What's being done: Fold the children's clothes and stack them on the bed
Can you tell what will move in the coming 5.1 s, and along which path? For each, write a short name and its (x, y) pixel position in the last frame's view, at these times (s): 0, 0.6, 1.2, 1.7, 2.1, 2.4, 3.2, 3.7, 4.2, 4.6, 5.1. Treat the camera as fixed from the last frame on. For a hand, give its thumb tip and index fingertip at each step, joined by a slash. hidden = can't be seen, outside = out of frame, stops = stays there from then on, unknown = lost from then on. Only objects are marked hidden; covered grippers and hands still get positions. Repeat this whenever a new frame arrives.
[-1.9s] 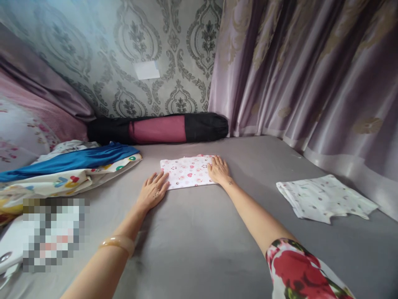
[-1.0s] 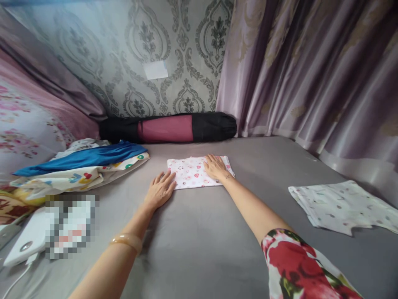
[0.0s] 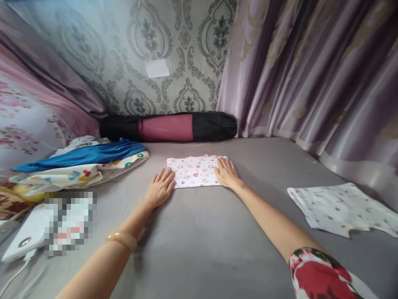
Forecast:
white child's top with pink print: (199, 171) (199, 171) (200, 173) (200, 171) (199, 169) (201, 151) (202, 187) stops
left hand: (174, 182)/(175, 174) (178, 163)/(179, 164) (178, 165)/(180, 160) (179, 164)/(180, 160) (177, 159)/(178, 155) (172, 143)/(173, 139) (161, 199)/(176, 189) (158, 200)/(174, 191) (200, 182)/(203, 173) (204, 183)/(203, 173) (204, 182)/(202, 173)
right hand: (215, 168)/(218, 160) (220, 161)/(218, 161) (221, 164)/(218, 158) (220, 164)/(218, 157) (224, 157)/(221, 152) (235, 143)/(226, 138) (243, 192)/(228, 190) (238, 195)/(231, 200) (207, 183)/(204, 173) (208, 184)/(204, 173) (210, 180)/(210, 171)

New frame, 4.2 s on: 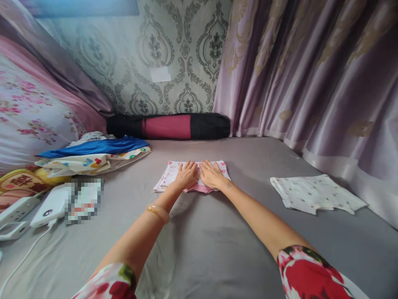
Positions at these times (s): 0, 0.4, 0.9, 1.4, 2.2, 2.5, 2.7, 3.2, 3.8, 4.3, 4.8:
left hand: (196, 172)/(198, 165) (199, 173)/(198, 166) (199, 172)/(198, 165) (196, 171)/(194, 167) (181, 170)/(179, 165) (182, 168)/(180, 163) (183, 170)/(182, 165) (197, 179)/(196, 171) (190, 177)/(189, 170) (181, 178)/(181, 171) (180, 177)/(180, 172)
right hand: (202, 172)/(199, 165) (202, 174)/(199, 166) (205, 170)/(205, 164) (207, 170)/(214, 163) unknown

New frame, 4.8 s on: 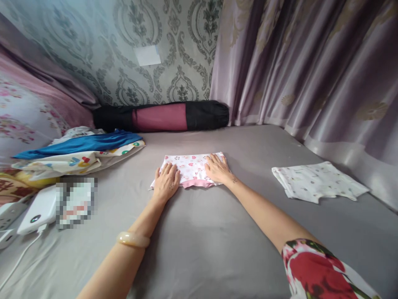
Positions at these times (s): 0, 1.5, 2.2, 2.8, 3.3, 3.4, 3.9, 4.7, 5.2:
left hand: (178, 172)/(177, 166) (176, 172)/(176, 167) (174, 171)/(175, 165) (162, 172)/(165, 167) (156, 173)/(158, 165) (154, 172)/(157, 165) (152, 169)/(155, 164) (180, 173)/(181, 166) (181, 175)/(181, 166)
right hand: (206, 165)/(207, 157) (189, 166)/(191, 158) (181, 166)/(184, 158) (174, 165)/(177, 159) (168, 167)/(170, 160) (166, 166)/(168, 158) (160, 166)/(162, 159) (186, 169)/(185, 161) (199, 168)/(199, 161)

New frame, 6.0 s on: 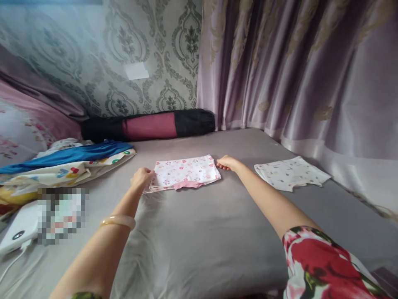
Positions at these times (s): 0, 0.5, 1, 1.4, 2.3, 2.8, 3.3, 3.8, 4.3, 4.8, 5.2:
white child's top with pink print: (184, 173) (184, 172) (184, 172) (184, 172) (259, 162) (299, 162) (304, 164) (299, 166) stops
left hand: (154, 173)/(153, 174) (160, 173)/(156, 175) (159, 174)/(155, 175) (163, 165)/(160, 167) (230, 156)/(226, 159) (268, 160)/(264, 163) (271, 165)/(267, 168) (261, 170)/(259, 172) (265, 172)/(262, 167) (273, 182)/(271, 172) (273, 177)/(271, 172)
right hand: (218, 164)/(217, 167) (212, 163)/(212, 164) (210, 162)/(213, 162) (207, 161)/(212, 160) (275, 149)/(279, 150) (311, 148)/(315, 149) (321, 148)/(321, 151) (318, 155)/(319, 155) (310, 160)/(306, 158) (295, 159)/(295, 159) (293, 159)/(294, 159)

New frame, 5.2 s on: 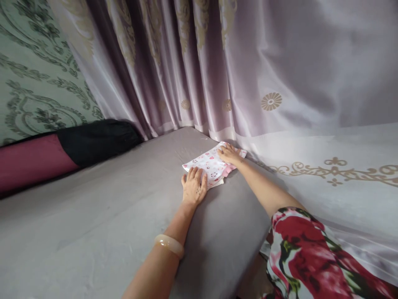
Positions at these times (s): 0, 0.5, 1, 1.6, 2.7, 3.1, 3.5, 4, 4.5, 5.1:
blue Pepsi T-shirt: outside outside outside outside outside outside outside outside outside (44, 205)
left hand: (204, 176)/(204, 170) (201, 178)/(200, 171) (185, 173)/(186, 169) (92, 215)/(103, 208) outside unknown
right hand: (218, 150)/(220, 148) (205, 161)/(205, 156) (192, 173)/(190, 165) (192, 172)/(189, 165) (96, 222)/(100, 208) (95, 223)/(98, 208) (94, 223)/(98, 208) (93, 223)/(96, 209) (94, 223)/(94, 212) (76, 197)/(80, 180)

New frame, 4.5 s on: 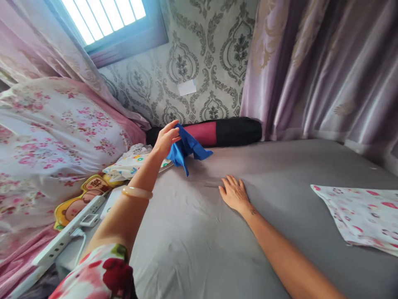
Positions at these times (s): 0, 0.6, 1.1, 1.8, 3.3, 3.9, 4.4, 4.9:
blue Pepsi T-shirt: (185, 149) (215, 163) (227, 174) (238, 189) (236, 191) (218, 179) (223, 182) (218, 145)
left hand: (179, 129)/(179, 120) (221, 147)/(221, 134) (231, 162)/(222, 137) (247, 166)/(247, 168) (220, 182)/(217, 184) (180, 162)/(180, 161) (183, 141)/(178, 136) unknown
right hand: (222, 187)/(222, 180) (232, 167)/(236, 158) (247, 157)/(240, 157) (257, 166)/(254, 169) (256, 170)/(255, 173) (261, 165)/(254, 160) (264, 125)/(265, 126) (265, 92)/(266, 97)

